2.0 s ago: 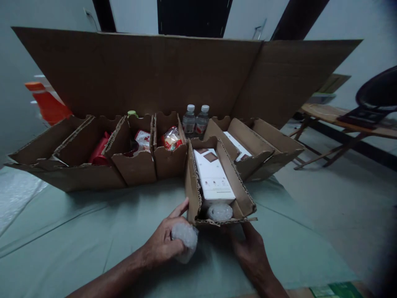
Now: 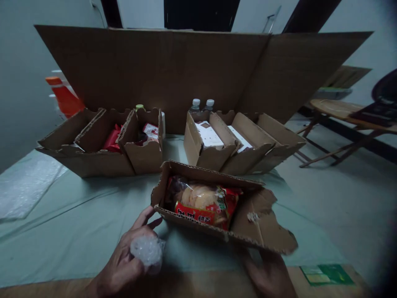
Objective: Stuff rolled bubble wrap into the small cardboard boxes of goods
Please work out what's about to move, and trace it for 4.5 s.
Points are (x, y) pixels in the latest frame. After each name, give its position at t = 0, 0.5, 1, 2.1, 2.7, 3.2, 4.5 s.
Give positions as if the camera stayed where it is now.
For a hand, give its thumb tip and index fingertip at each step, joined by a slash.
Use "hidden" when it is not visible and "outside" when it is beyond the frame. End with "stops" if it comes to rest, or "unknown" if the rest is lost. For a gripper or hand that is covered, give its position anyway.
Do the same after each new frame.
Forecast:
small cardboard box with rice cracker pack: (214, 209) (186, 177) (194, 181) (175, 185) (189, 180) (193, 183) (200, 182)
rolled bubble wrap: (147, 252) (145, 257) (145, 248) (143, 270) (244, 216) (237, 165) (206, 177)
left hand: (153, 257)/(154, 253) (147, 259)/(153, 255) (154, 242)/(162, 233) (135, 263)/(142, 246) (180, 197)/(193, 183) (188, 191)/(197, 186) (205, 183)/(206, 175)
right hand: (236, 243)/(233, 228) (216, 196)/(214, 187) (225, 201)/(226, 195) (147, 282)/(153, 256) (266, 228)/(253, 213) (245, 156)/(240, 159) (264, 170)/(252, 165)

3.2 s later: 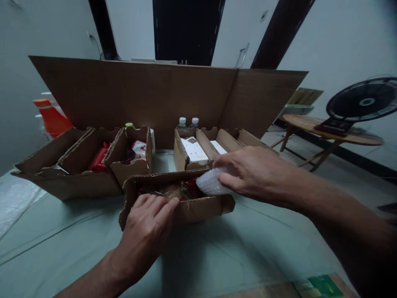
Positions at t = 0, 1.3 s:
rolled bubble wrap: (215, 181) (187, 195)
left hand: (171, 209)/(180, 203) (186, 201)/(187, 193)
right hand: (222, 173)/(218, 175) (243, 183)/(233, 178)

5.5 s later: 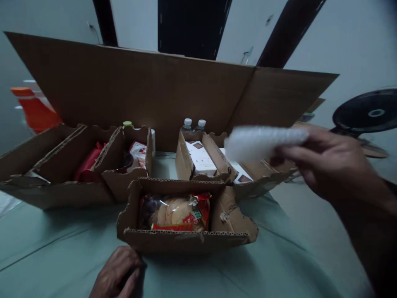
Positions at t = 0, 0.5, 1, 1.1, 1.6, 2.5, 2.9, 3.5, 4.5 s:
small cardboard box with rice cracker pack: (184, 219) (184, 219) (184, 219) (184, 219) (192, 214) (172, 296) (169, 280) (180, 213) (159, 156)
rolled bubble wrap: (264, 142) (203, 233) (208, 223) (208, 223) hidden hidden (208, 277) hidden hidden
left hand: (137, 268)/(142, 271) (135, 269)/(141, 272) (122, 255)/(117, 219) (136, 247)/(129, 207) (107, 264)/(110, 199) (112, 292)/(126, 233) (127, 292)/(108, 246) (158, 249)/(155, 212) (151, 235)/(148, 210)
right hand: (269, 147)/(268, 145) (214, 220)/(214, 227) (260, 238)/(252, 216) (226, 246)/(224, 222) (248, 263)/(240, 225) outside/(221, 292) unknown

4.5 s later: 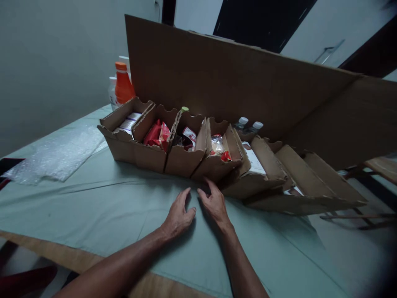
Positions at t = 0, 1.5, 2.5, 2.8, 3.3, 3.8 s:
small cardboard box with dark red pouch: (186, 147) (225, 244) (207, 190) (203, 189) (205, 190) (210, 192)
left hand: (192, 209)/(190, 189) (170, 245)/(168, 201) (170, 206)/(164, 184) (171, 206)/(167, 187) (171, 207)/(168, 191) (171, 208)/(171, 189)
right hand: (200, 189)/(201, 178) (229, 284)/(234, 262) (233, 194)/(232, 191) (269, 211)/(267, 208) (264, 211)/(267, 205) (239, 223)/(234, 219)

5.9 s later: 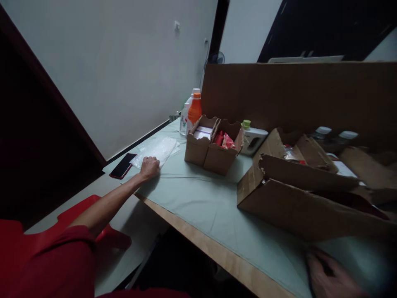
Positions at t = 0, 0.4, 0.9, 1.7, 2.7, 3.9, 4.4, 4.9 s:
bubble wrap strip: (158, 154) (194, 200) (244, 239) (241, 233) (220, 224) (219, 209) (219, 212) (217, 212)
left hand: (164, 165)/(163, 162) (213, 196)/(217, 200) (208, 225)/(214, 226) (194, 205)/(198, 203) (211, 191)/(214, 183) (205, 229)/(211, 217) (205, 220)/(211, 216) (207, 217)/(213, 214)

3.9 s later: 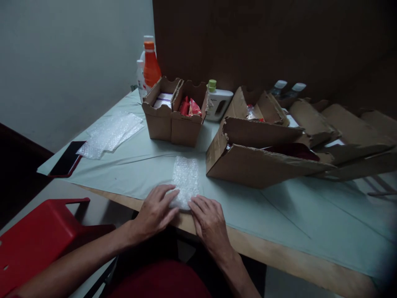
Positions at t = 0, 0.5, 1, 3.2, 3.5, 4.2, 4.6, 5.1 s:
small cardboard box with dark red pouch: (264, 156) (264, 156) (264, 156) (269, 150) (269, 154) (263, 153) (270, 146) (266, 163)
bubble wrap strip: (185, 184) (187, 186) (185, 188) hidden (303, 146) (250, 162) (263, 153) (258, 170)
left hand: (175, 205)/(180, 192) (177, 194)/(183, 189) (178, 192)/(184, 187) (238, 166)/(251, 168) (233, 176)/(250, 173) (226, 179)/(246, 168) (214, 167)/(219, 142) (234, 177)/(217, 150)
right hand: (195, 209)/(186, 204) (196, 206)/(190, 198) (197, 204)/(193, 195) unknown

